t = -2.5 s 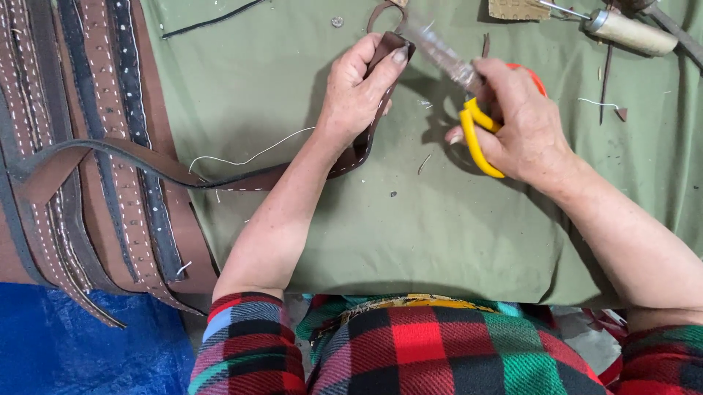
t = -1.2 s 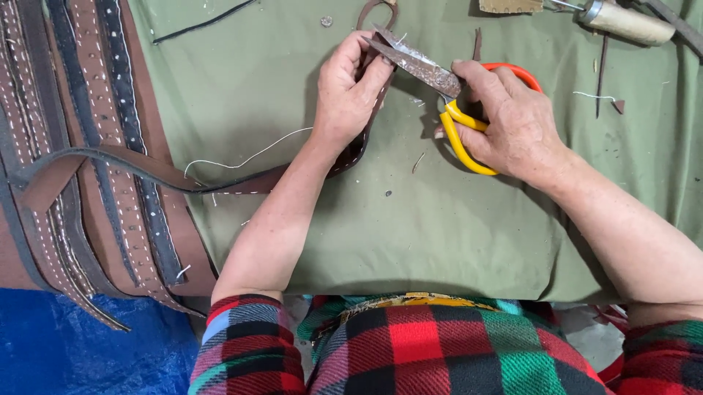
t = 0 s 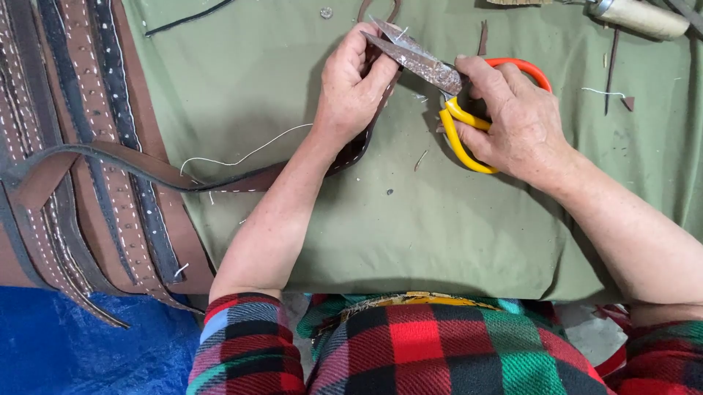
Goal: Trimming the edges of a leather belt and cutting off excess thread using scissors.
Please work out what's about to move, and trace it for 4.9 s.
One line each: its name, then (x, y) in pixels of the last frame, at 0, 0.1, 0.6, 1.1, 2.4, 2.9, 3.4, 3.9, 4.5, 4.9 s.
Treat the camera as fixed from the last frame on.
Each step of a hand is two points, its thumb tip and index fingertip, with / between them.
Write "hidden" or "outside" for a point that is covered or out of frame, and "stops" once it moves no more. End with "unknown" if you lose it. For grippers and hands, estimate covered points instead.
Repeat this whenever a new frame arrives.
scissors with yellow and orange handles: (455, 86) (455, 85) (455, 85) (455, 86) (455, 85) (456, 86) (456, 86) (456, 86) (485, 71) (470, 81)
left hand: (394, 53)/(394, 49) (393, 54)/(393, 52) (393, 54)/(393, 50) (394, 51)/(390, 53) (393, 53)/(385, 61) (393, 53)/(385, 62) (393, 52)/(387, 60) (392, 53)/(390, 61) (396, 48)/(400, 48) (397, 48)/(385, 57)
right hand: (451, 122)/(461, 64) (452, 121)/(460, 65) (452, 118)/(460, 64) (452, 118)/(459, 66) (456, 118)/(460, 64) (455, 118)/(460, 65) (454, 118)/(459, 66) (452, 117)/(458, 66) (457, 120)/(483, 52) (445, 134)/(471, 57)

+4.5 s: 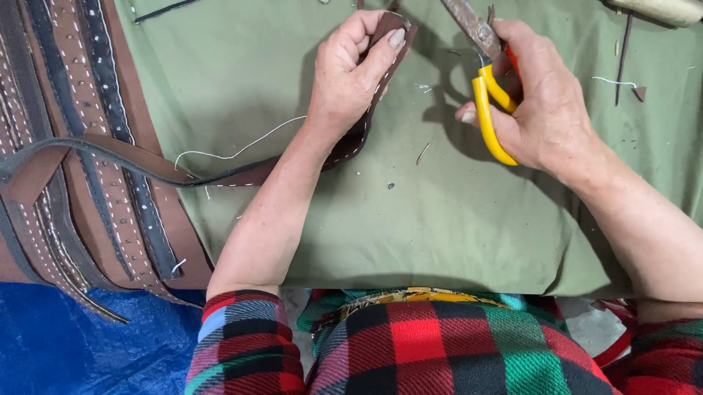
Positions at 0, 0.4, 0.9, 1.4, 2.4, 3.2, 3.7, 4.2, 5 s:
scissors with yellow and orange handles: (491, 60) (476, 71) (485, 66) (485, 63) (478, 81) stops
left hand: (399, 36)/(403, 36) (400, 37)/(387, 46) (406, 36)/(399, 45) (397, 34)/(414, 39) (404, 57)/(411, 73) (389, 32)/(389, 30) (398, 44)/(400, 36) (398, 44)/(395, 46) (396, 40)/(400, 39)
right hand: (461, 112)/(489, 40) (449, 126)/(477, 46) (449, 133)/(483, 50) (448, 130)/(483, 45) (460, 133)/(474, 69) (450, 141)/(477, 60) (451, 147)/(475, 64) (454, 138)/(472, 80) (449, 147)/(474, 70)

